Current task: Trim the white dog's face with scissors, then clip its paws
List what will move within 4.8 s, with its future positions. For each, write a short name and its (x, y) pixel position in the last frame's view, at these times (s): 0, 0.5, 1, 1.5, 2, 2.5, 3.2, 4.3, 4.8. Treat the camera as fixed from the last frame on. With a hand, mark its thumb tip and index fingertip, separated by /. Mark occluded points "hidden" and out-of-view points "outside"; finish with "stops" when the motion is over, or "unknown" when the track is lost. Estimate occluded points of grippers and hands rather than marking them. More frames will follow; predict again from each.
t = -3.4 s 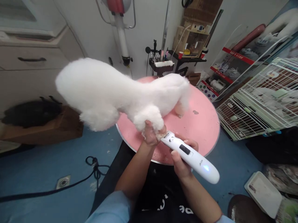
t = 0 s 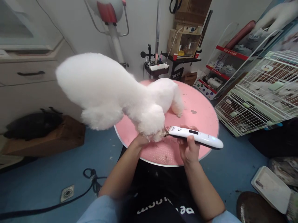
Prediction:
white and black electric pet clipper: (196, 137) (188, 130) (197, 130) (197, 140) (198, 140) (204, 129) (194, 126) (187, 120) (186, 117)
fluffy white dog: hidden hidden (132, 93) (136, 91) (134, 96) (132, 100) (139, 104) hidden (145, 90)
right hand: (189, 136)/(190, 131) (181, 132)/(182, 127) (191, 133)/(190, 125) (186, 151)/(184, 137) (183, 147)/(185, 135) (190, 138)/(192, 125) (184, 134)/(187, 123) (174, 127)/(177, 119) (176, 125)/(178, 117)

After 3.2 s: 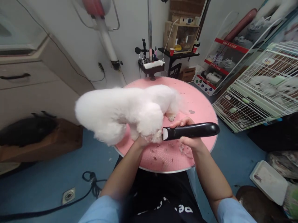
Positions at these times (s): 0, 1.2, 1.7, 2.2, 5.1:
white and black electric pet clipper: (191, 131) (184, 124) (183, 121) (184, 121) (191, 135)
fluffy white dog: (133, 108) hidden (138, 92) (136, 89) (136, 86)
right hand: (181, 141)/(184, 128) (170, 134)/(174, 123) (172, 130)/(175, 121) (177, 124)/(178, 121) (175, 136)/(186, 128)

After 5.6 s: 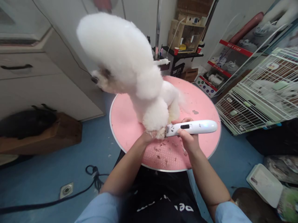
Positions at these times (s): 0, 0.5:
white and black electric pet clipper: (191, 128) (182, 133)
right hand: (178, 131)/(185, 125) (184, 135)/(179, 132)

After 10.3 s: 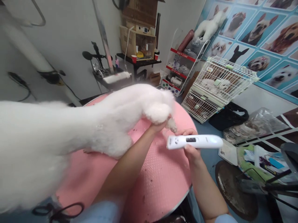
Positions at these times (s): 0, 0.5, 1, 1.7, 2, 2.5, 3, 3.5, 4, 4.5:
white and black electric pet clipper: (195, 142) (184, 133) (178, 141) (190, 133) (191, 132) (188, 130) (186, 129) (189, 130) (192, 133) (191, 140)
fluffy white dog: hidden hidden (89, 125) (83, 128) (81, 128) stops
right hand: (185, 145)/(186, 137) (180, 133)/(178, 131) (167, 144)/(171, 140) (186, 131)/(185, 129) (186, 129)/(184, 128) (184, 126)/(181, 126) (183, 124)/(180, 125) (183, 127)/(182, 126) (182, 133)/(184, 128) (181, 141)/(184, 133)

